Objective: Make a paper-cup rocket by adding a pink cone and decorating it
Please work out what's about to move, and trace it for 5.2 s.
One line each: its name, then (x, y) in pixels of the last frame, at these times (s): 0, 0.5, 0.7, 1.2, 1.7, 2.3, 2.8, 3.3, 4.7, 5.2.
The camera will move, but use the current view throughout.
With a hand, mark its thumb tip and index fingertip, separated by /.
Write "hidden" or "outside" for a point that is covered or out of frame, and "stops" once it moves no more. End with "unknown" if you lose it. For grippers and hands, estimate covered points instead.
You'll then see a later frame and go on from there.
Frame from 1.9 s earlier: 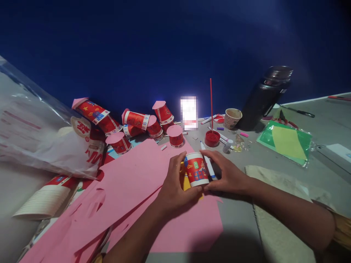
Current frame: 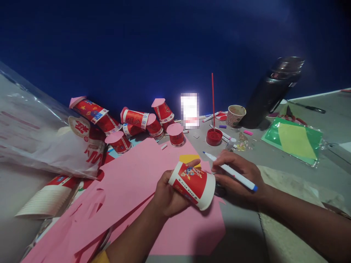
red printed paper cup: (192, 185) (198, 182) (197, 170) (197, 169) (198, 169) (199, 175) (193, 168) stops
white marker with blue end: (230, 172) (233, 179) (229, 178) (224, 167) (213, 159) (207, 164) (235, 170) (232, 181) (235, 173) (235, 173)
left hand: (179, 170)/(198, 164) (179, 162)/(180, 155) (193, 179)/(176, 153) (194, 186)/(186, 155) (202, 190)/(187, 155) (206, 195)/(196, 157) (193, 186)/(187, 155) (191, 185)/(189, 155) (192, 187)/(187, 155) (202, 185)/(187, 157)
right hand: (213, 174)/(213, 169) (216, 173)/(215, 172) (217, 173)/(214, 172) (209, 177)/(212, 158) (211, 199)/(204, 148) (208, 197)/(198, 156) (218, 173)/(214, 175) (215, 182)/(211, 183) (217, 174)/(216, 177) (218, 173)/(217, 177)

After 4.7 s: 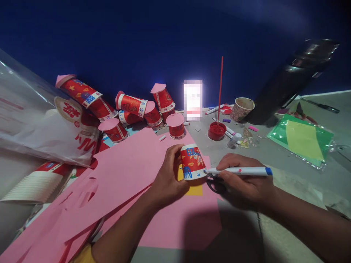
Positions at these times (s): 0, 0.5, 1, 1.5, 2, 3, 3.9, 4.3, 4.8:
red printed paper cup: (193, 162) (194, 162) (194, 162) (194, 160) (200, 165) (193, 166) (193, 166) (192, 162) (193, 163)
white marker with blue end: (239, 172) (240, 171) (241, 171) (237, 159) (218, 156) (243, 190) (240, 186) (244, 173) (242, 175)
left hand: (190, 182)/(187, 148) (201, 181)/(186, 150) (199, 182)/(186, 150) (202, 179)/(186, 148) (206, 198)/(188, 145) (207, 188)/(191, 151) (208, 187)/(190, 150) (206, 182)/(185, 148) (206, 184)/(186, 149)
right hand: (219, 171)/(217, 175) (220, 170)/(219, 175) (221, 171)/(220, 175) (221, 162)/(217, 151) (207, 189)/(205, 144) (220, 189)/(217, 192) (220, 185)/(218, 192) (223, 172)/(223, 177) (222, 175)/(223, 179)

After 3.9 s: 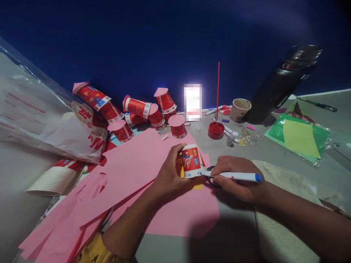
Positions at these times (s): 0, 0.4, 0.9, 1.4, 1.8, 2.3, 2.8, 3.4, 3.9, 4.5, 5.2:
white marker with blue end: (233, 175) (236, 165) (235, 166) (237, 166) (239, 156) (215, 152) (220, 152) (233, 172) (231, 173) (230, 171) (235, 165)
left hand: (206, 179)/(190, 147) (204, 175)/(186, 145) (204, 177)/(186, 146) (203, 177)/(185, 147) (202, 175)/(183, 144) (206, 192)/(191, 147) (202, 182)/(190, 144) (204, 176)/(191, 146) (203, 176)/(190, 147) (204, 174)/(190, 147) (203, 175)/(190, 143)
right hand: (215, 175)/(214, 181) (219, 165)/(219, 169) (217, 167)/(218, 170) (219, 165)/(219, 171) (223, 157)/(217, 152) (208, 186)/(204, 141) (209, 180)/(207, 141) (215, 175)/(211, 174) (214, 176)/(211, 177) (215, 172)/(212, 176) (220, 165)/(217, 167)

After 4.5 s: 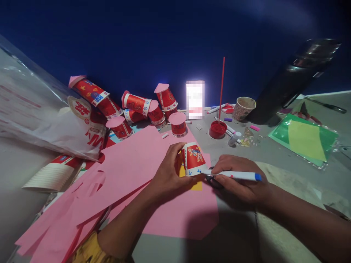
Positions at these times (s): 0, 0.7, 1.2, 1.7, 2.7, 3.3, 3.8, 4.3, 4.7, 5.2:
red printed paper cup: (195, 159) (196, 156) (196, 156) (196, 156) (193, 157) (193, 156) (192, 155) (190, 152) (190, 152) (186, 152)
white marker with blue end: (233, 175) (234, 169) (234, 170) (232, 169) (233, 167) (236, 165) (236, 151) (215, 147) (205, 151) (205, 157)
left hand: (204, 176)/(191, 147) (203, 177)/(191, 143) (204, 177)/(191, 144) (203, 175)/(190, 143) (201, 174)/(185, 145) (199, 172)/(184, 144) (197, 175)/(182, 142) (192, 169)/(182, 140) (193, 165)/(182, 140) (193, 167)/(177, 138)
right hand: (217, 175)/(214, 179) (222, 168)/(219, 170) (222, 170)/(218, 172) (223, 168)/(219, 173) (226, 166)/(222, 168) (228, 164)/(226, 167) (229, 150)/(223, 144) (213, 157)/(210, 141) (213, 160)/(202, 147) (211, 160)/(201, 151)

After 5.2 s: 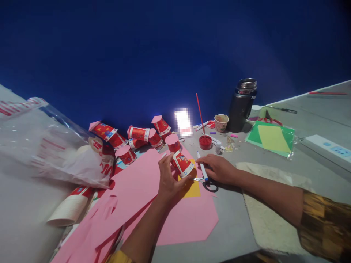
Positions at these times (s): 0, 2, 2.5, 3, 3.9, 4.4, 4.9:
red printed paper cup: (182, 164) hidden hidden (176, 162) (174, 160) (175, 160) (187, 167)
white marker with blue end: (203, 169) (199, 175) (199, 175) (199, 175) (202, 177) (213, 152) (203, 157)

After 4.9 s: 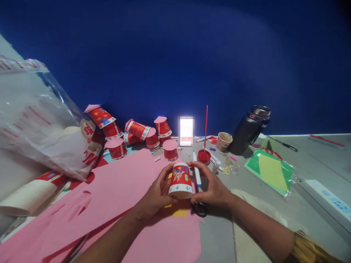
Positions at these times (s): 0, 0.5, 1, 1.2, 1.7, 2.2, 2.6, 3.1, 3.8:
red printed paper cup: (181, 180) (182, 184) (176, 175) (173, 172) (178, 170) (177, 171) stops
white marker with blue end: (197, 172) (194, 171) (199, 172) (201, 176) (202, 176) (208, 172) (207, 176) (210, 170) (211, 181)
left hand: (180, 202)/(177, 165) (181, 204)/(180, 166) (180, 191)/(171, 164) (178, 186)/(167, 163) (181, 181)/(171, 158) stops
right hand: (188, 202)/(189, 164) (190, 199)/(185, 168) (193, 183)/(190, 169) (197, 178)/(191, 171) (197, 172)/(192, 171) (201, 166)/(202, 172) (202, 166)/(205, 176) (202, 167)/(202, 172) (199, 180)/(196, 183)

